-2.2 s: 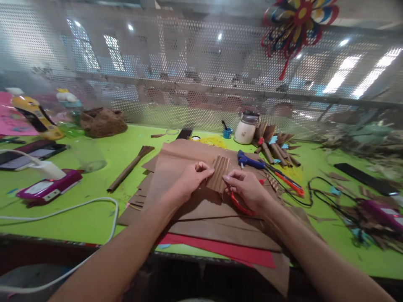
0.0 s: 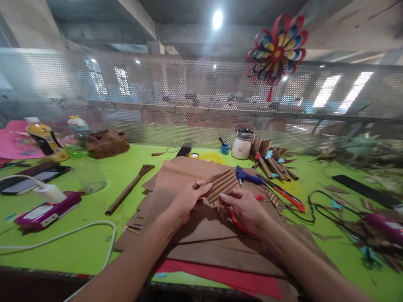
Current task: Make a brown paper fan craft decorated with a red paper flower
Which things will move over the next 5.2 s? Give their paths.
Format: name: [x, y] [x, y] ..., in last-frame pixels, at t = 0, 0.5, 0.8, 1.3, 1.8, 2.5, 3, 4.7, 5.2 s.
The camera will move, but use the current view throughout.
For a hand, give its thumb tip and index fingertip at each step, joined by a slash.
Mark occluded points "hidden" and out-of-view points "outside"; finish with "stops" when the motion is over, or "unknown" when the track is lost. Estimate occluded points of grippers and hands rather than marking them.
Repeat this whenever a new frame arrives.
pleated brown paper strips: [221, 185] [215, 181] [209, 176] [206, 171] [199, 166] [199, 168] [199, 168] [207, 173] [203, 175]
red and yellow scissors: [237, 217] [237, 217] [234, 207] [241, 198] [217, 204] [216, 205] [219, 205] hidden [218, 207]
left hand: [214, 185]/[214, 190] [210, 183]/[211, 187] [205, 180]/[206, 181] [202, 176]/[203, 176] [195, 172]/[199, 173] [196, 173]/[201, 175] [195, 173]/[201, 175] [203, 179]/[207, 185] [199, 176]/[204, 182]
right hand: [223, 197]/[220, 199] [228, 196]/[230, 200] [248, 214]/[239, 200] [242, 203]/[240, 195] [215, 202]/[217, 195] [214, 201]/[216, 196] [215, 203]/[218, 200] unknown

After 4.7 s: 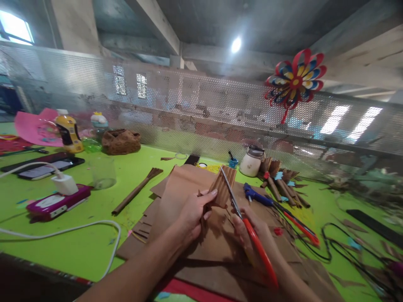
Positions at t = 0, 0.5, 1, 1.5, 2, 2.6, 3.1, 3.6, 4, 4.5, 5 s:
pleated brown paper strips: [223, 186] [221, 188] [214, 195] [213, 196] [215, 198] [219, 202] [219, 205] stops
red and yellow scissors: hidden [243, 225] [238, 231] stops
left hand: [219, 191]/[222, 199] [217, 188]/[220, 195] [212, 182]/[210, 190] [211, 183]/[209, 187] [212, 185]/[210, 188] [218, 189]/[215, 193] [217, 190]/[216, 195] stops

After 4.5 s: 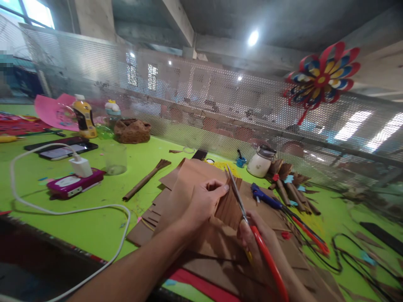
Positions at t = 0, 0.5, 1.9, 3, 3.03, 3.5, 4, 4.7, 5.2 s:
pleated brown paper strips: [229, 203] [229, 202] [223, 198] [228, 207] [230, 208] [230, 211] [235, 209] [239, 208] [243, 207]
red and yellow scissors: [251, 227] [251, 228] [260, 217] [276, 226] stops
left hand: [230, 187]/[228, 192] [230, 186]/[227, 193] [224, 187]/[219, 186] [234, 200]/[231, 194] [236, 201]/[233, 196] [239, 200]/[234, 197] unknown
right hand: [240, 221]/[235, 220] [239, 223]/[235, 221] [261, 218]/[261, 210] unknown

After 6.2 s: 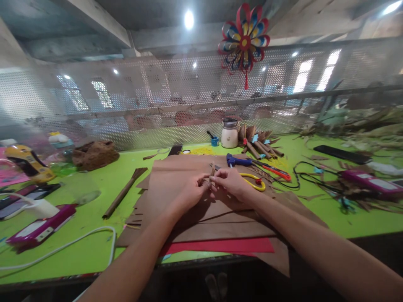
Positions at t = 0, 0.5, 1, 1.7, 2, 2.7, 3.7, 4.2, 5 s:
pleated brown paper strips: [211, 179] [210, 183] [212, 183] [210, 181] [196, 191] [204, 170] [206, 174] [210, 180] [211, 183]
left hand: [216, 182]/[215, 177] [216, 182]/[213, 187] [215, 186]/[210, 190] [216, 183]/[216, 184] [198, 172]/[205, 169] [203, 172]/[204, 172] [208, 177]/[211, 181] [211, 179]/[217, 179] [215, 184]/[221, 181]
right hand: [209, 178]/[216, 183] [210, 178]/[217, 181] [221, 165]/[223, 167] [215, 169]/[212, 175] [209, 178]/[211, 180] [210, 178]/[216, 183] [208, 179]/[211, 185] [212, 173]/[217, 179] [215, 172]/[221, 182]

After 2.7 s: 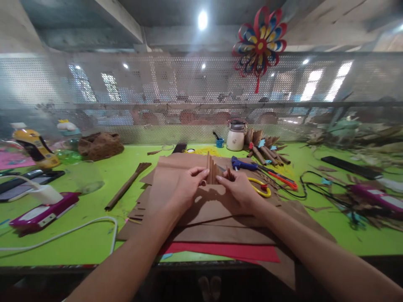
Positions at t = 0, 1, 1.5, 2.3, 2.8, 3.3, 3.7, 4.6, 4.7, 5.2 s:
pleated brown paper strips: [212, 169] [213, 175] [217, 181] [218, 183] [222, 184] [222, 182] [219, 181] stops
left hand: [211, 172]/[211, 172] [214, 177]/[217, 181] [218, 179]/[224, 180] [222, 185]/[227, 183] [223, 185]/[225, 188] [225, 187]/[225, 196] [221, 182]/[221, 192] [224, 185]/[228, 188] [224, 185]/[227, 188] [224, 184]/[228, 185]
right hand: [217, 179]/[223, 185] [215, 179]/[217, 186] [220, 174]/[224, 180] [222, 173]/[228, 184] [225, 172]/[226, 175] [226, 168]/[230, 174] [224, 171]/[224, 176] [220, 179]/[224, 183] stops

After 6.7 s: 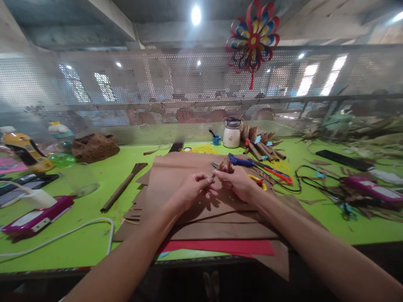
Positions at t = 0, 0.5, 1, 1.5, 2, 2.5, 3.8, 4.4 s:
pleated brown paper strips: [224, 169] [226, 168] [221, 172] [214, 183] [215, 169] [222, 168] [212, 173] [211, 174]
right hand: [217, 173]/[222, 176] [215, 172]/[222, 177] [212, 176]/[218, 182] [213, 185]/[211, 186] [214, 174]/[213, 175] [216, 171]/[216, 177] [213, 174]/[215, 177] [216, 173]/[217, 175]

